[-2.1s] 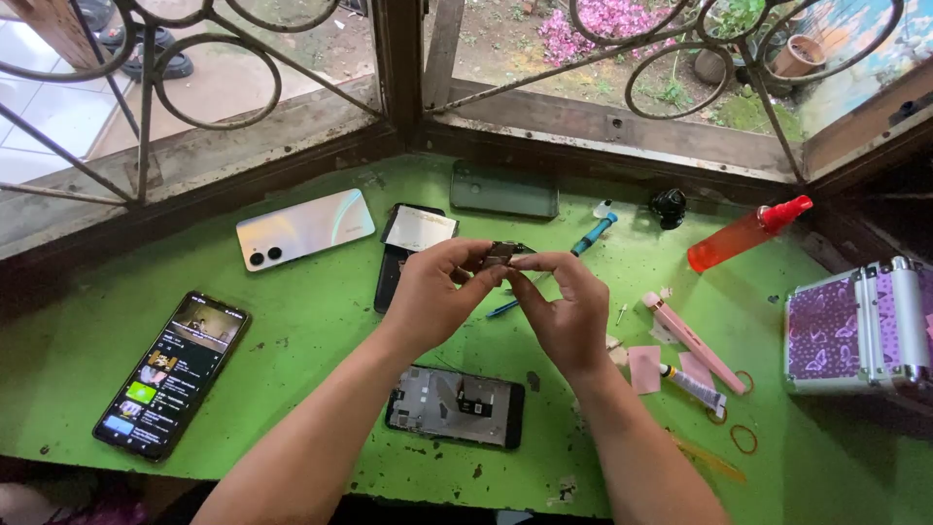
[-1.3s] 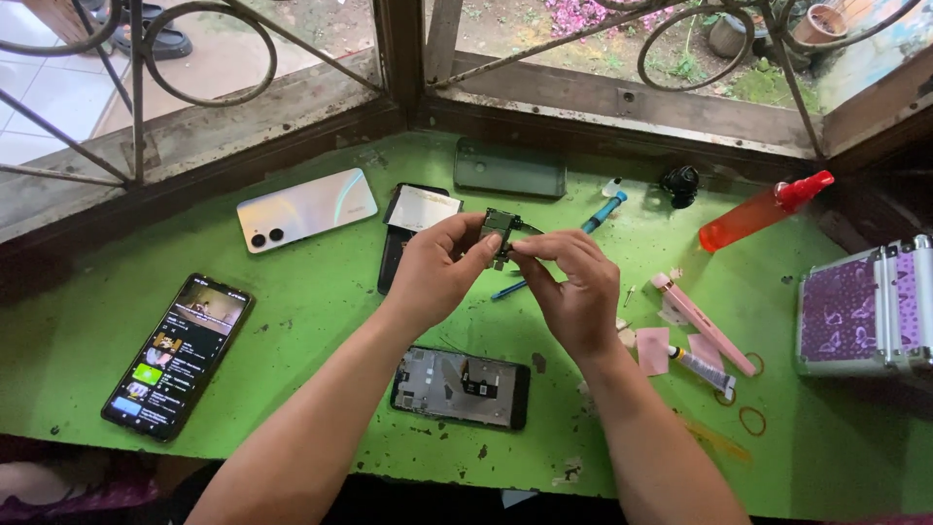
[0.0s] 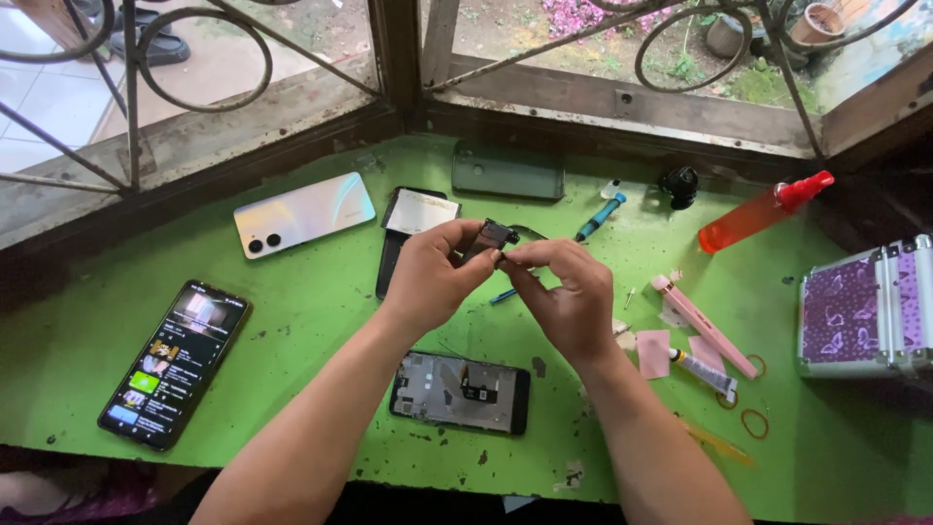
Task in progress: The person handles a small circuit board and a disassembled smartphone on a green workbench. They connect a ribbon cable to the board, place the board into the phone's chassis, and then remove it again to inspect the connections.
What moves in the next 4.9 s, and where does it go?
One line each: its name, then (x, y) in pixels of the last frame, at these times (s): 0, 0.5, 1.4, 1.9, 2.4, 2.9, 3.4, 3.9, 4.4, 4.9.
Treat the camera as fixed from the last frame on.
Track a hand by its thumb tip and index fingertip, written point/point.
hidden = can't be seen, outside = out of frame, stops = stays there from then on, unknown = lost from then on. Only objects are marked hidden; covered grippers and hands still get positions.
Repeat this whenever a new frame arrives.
small circuit board: (496, 238) (501, 257) (505, 253) (531, 237) (526, 232) (535, 236) (531, 237) (533, 239) stops
left hand: (496, 254)/(497, 234) (502, 278)/(507, 256) (496, 270)/(486, 219) (526, 276)/(512, 221) (519, 262)/(499, 221) (514, 250)/(515, 240) (506, 246)/(513, 241) (508, 243)/(517, 234) (513, 251)/(521, 246) (514, 252)/(521, 229)
right hand: (504, 259)/(504, 258) (530, 257)/(518, 239) (510, 270)/(516, 247) (542, 255)/(542, 223) (541, 244)/(542, 228) (550, 243)/(553, 237) (539, 255)/(554, 243) (536, 253)/(555, 245) (535, 255)/(558, 247) (533, 259)/(556, 235)

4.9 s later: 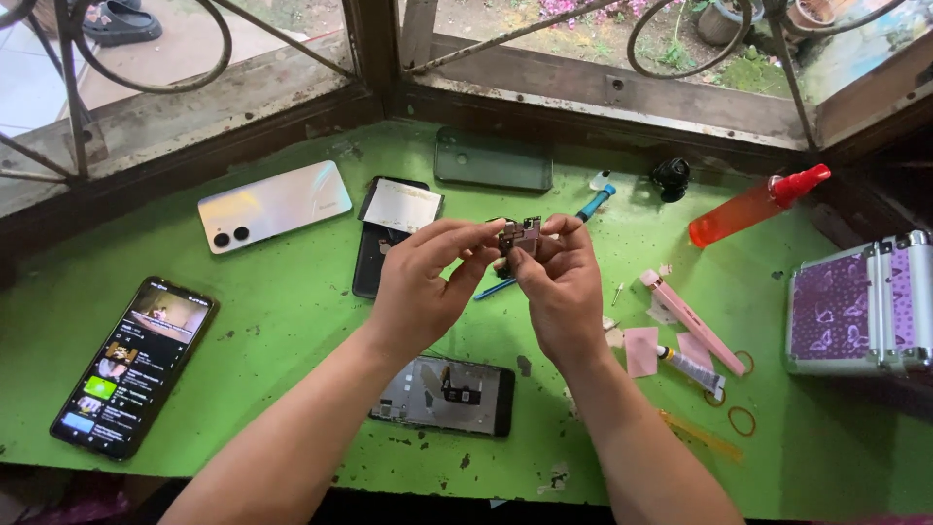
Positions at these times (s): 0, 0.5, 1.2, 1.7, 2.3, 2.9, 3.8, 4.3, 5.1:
small circuit board: (519, 241) (521, 240) (507, 242) (505, 248) (501, 252) (492, 253) (507, 397) (492, 390) (479, 384)
left hand: (495, 251)/(502, 226) (498, 250)/(503, 228) (486, 248)/(475, 214) (486, 253)/(478, 215) (485, 257)/(468, 205) (477, 253)/(467, 210) (476, 414)/(494, 372) (468, 408)/(482, 358) (460, 389)/(478, 352)
right hand: (516, 257)/(541, 231) (521, 256)/(541, 225) (504, 264)/(533, 221) (499, 265)/(520, 222) (493, 265)/(511, 229) (501, 264)/(510, 232) (507, 403)/(533, 387) (492, 404)/(515, 383) (481, 403)/(497, 379)

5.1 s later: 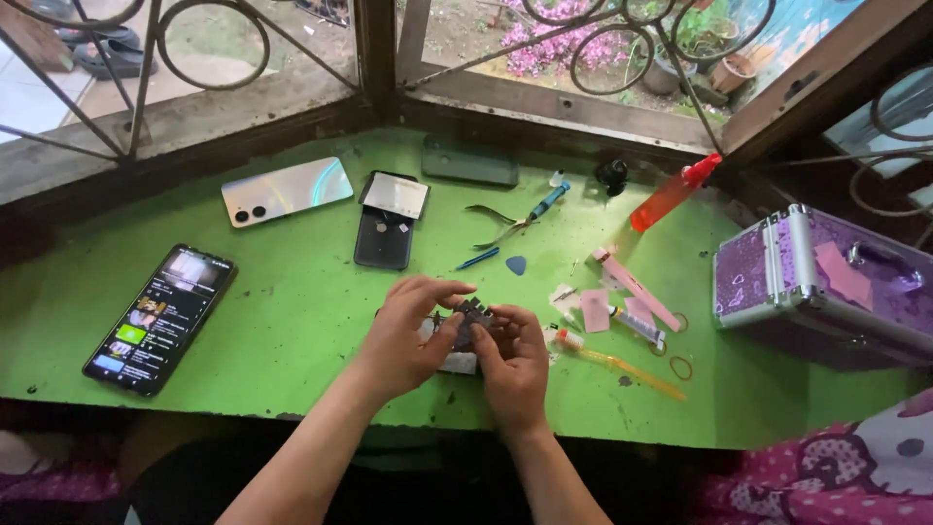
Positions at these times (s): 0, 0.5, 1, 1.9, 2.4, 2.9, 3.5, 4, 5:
small circuit board: (472, 315) (485, 311) (488, 313) (481, 308) (481, 308) (479, 319) (487, 316) (512, 344) (512, 344)
yellow-orange toothbrush: (618, 363) (618, 363) (618, 363) (618, 363) (618, 363) (618, 363) (618, 363) (618, 363) (433, 378)
left hand: (457, 318)/(471, 290) (467, 337)/(463, 285) (471, 335)/(466, 287) (472, 329)/(469, 318) (474, 328)/(469, 315) (331, 293)/(360, 286) (393, 364)/(379, 263) (391, 366)/(377, 270) (390, 370)/(360, 260)
right hand: (474, 331)/(486, 312) (485, 331)/(488, 324) (467, 347)/(488, 318) (463, 341)/(480, 310) (459, 340)/(482, 302) (462, 342)/(483, 309) (470, 334)/(487, 313) (500, 367)/(527, 347) (442, 404)/(433, 382)

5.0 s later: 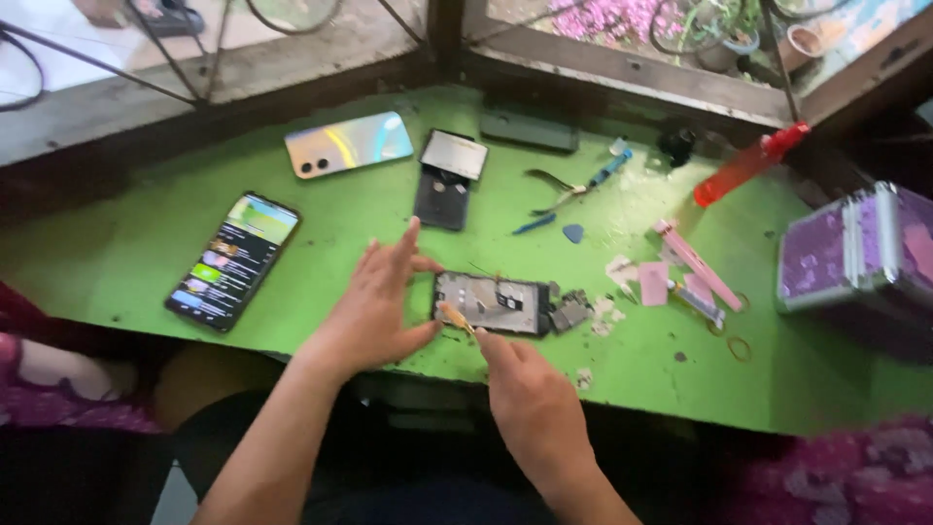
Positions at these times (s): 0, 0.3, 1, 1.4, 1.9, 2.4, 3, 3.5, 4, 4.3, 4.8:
yellow-orange toothbrush: (485, 338) (483, 332) (494, 304) (491, 303) (479, 313) (478, 329) (500, 323) (489, 323) (482, 305) stops
right hand: (493, 364)/(484, 342) (492, 345)/(472, 318) (501, 318)/(493, 301) (496, 319)/(489, 293) (480, 323)/(470, 309) (487, 341)/(471, 321) (507, 329)/(493, 318) (493, 326)/(485, 324) (488, 311)/(481, 316) (488, 306)/(483, 292) (489, 310)/(477, 304)

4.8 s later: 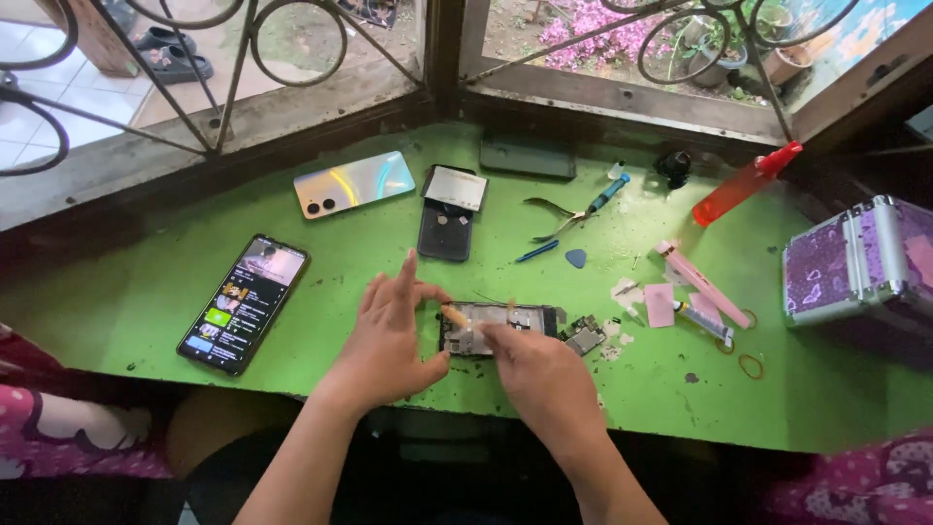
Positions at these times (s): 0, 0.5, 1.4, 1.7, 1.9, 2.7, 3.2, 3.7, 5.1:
small circuit board: (585, 335) (585, 335) (585, 335) (585, 335) (582, 335) (585, 336) (590, 320) (581, 328) (544, 333)
yellow-orange toothbrush: (490, 337) (614, 343) (684, 355) stops
left hand: (445, 349)/(412, 246) (451, 355)/(436, 262) (436, 318)/(426, 307) (438, 317)/(426, 308) (433, 317)/(426, 311) (437, 330)/(437, 327) (464, 340)/(469, 327) (478, 339)/(484, 325) (523, 333)/(524, 315)
right hand: (495, 340)/(483, 334) (618, 358)/(614, 339) (617, 347)/(630, 338) (565, 363)/(614, 330) (570, 358)/(607, 330) (579, 355)/(607, 325) (592, 332)/(597, 323) (584, 337)/(587, 328) (544, 366)/(562, 343)

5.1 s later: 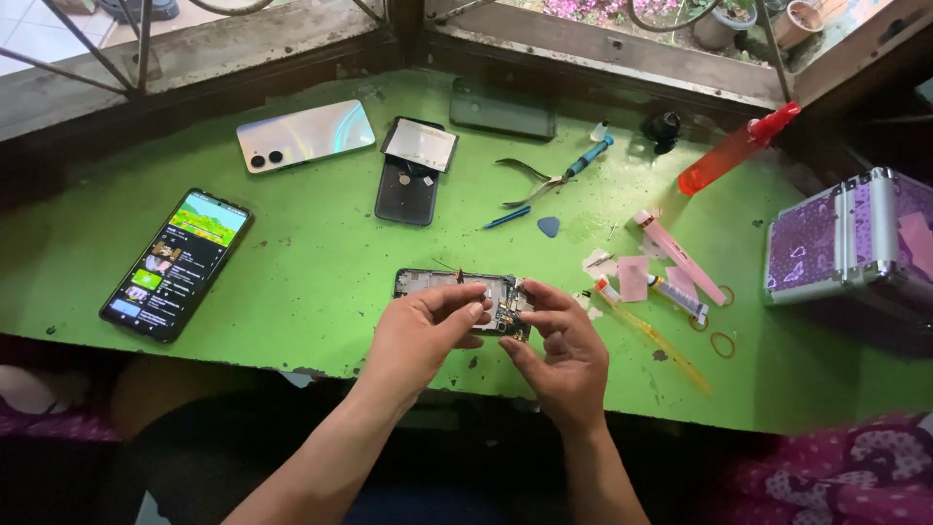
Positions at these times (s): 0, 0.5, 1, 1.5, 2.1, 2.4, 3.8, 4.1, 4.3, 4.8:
left hand: (480, 309)/(485, 289) (486, 306)/(491, 290) (482, 306)/(485, 290) (479, 302)/(489, 291) (487, 299)/(486, 287) (475, 290)/(485, 291) stops
right hand: (502, 344)/(522, 321) (500, 343)/(518, 316) (495, 345)/(513, 319) (496, 341)/(514, 318) (493, 344)/(510, 322) (491, 340)/(508, 318) (486, 339)/(505, 315) stops

